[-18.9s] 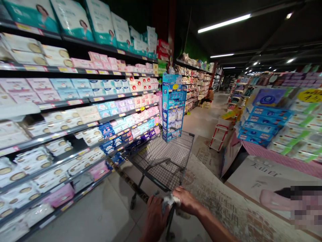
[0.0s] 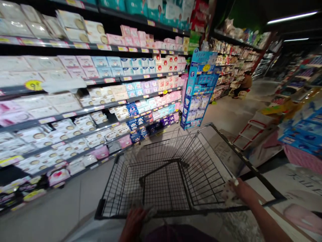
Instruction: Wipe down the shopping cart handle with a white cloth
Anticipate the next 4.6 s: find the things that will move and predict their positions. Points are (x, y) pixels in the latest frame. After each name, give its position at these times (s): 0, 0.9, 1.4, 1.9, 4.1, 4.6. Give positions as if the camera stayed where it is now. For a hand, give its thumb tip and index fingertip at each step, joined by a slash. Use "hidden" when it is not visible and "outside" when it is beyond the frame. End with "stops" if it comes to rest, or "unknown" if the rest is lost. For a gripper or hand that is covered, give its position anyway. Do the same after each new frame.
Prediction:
black wire shopping cart: (171, 178) (182, 163) (185, 162) (189, 165) (186, 158) (186, 155)
stained white cloth: (229, 192) (217, 187) (205, 210) (216, 218) (209, 195) (225, 190)
gray cloth: (147, 213) (156, 172) (159, 175) (146, 177) (166, 166) (194, 181)
left hand: (140, 218)/(148, 213) (164, 181)/(164, 177) (159, 182)/(164, 178) (151, 181)/(152, 179) (167, 171)/(170, 166) (198, 189)/(200, 176)
right hand: (234, 184)/(233, 182) (218, 183)/(217, 174) (207, 201)/(202, 196) (219, 203)/(214, 201) (214, 191)/(209, 188) (236, 181)/(232, 174)

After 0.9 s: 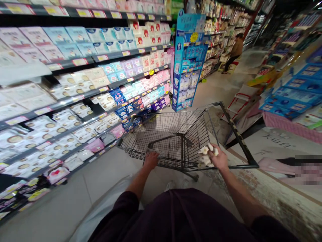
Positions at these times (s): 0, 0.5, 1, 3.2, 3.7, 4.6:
black wire shopping cart: (176, 141) (178, 140) (182, 142) (179, 136) (179, 133) (179, 130)
stained white cloth: (207, 155) (198, 174) (207, 178) (200, 162) (214, 156) (193, 164)
gray cloth: (152, 153) (156, 155) (145, 159) (161, 146) (188, 154) hidden
left hand: (161, 159)/(161, 155) (157, 160)/(161, 157) (149, 161)/(151, 159) (163, 150)/(166, 146) (191, 160)/(193, 149) unknown
right hand: (208, 151)/(207, 145) (199, 167)/(195, 164) (209, 167)/(205, 166) (204, 159)/(200, 157) (223, 148)/(220, 143) (202, 156)/(199, 150)

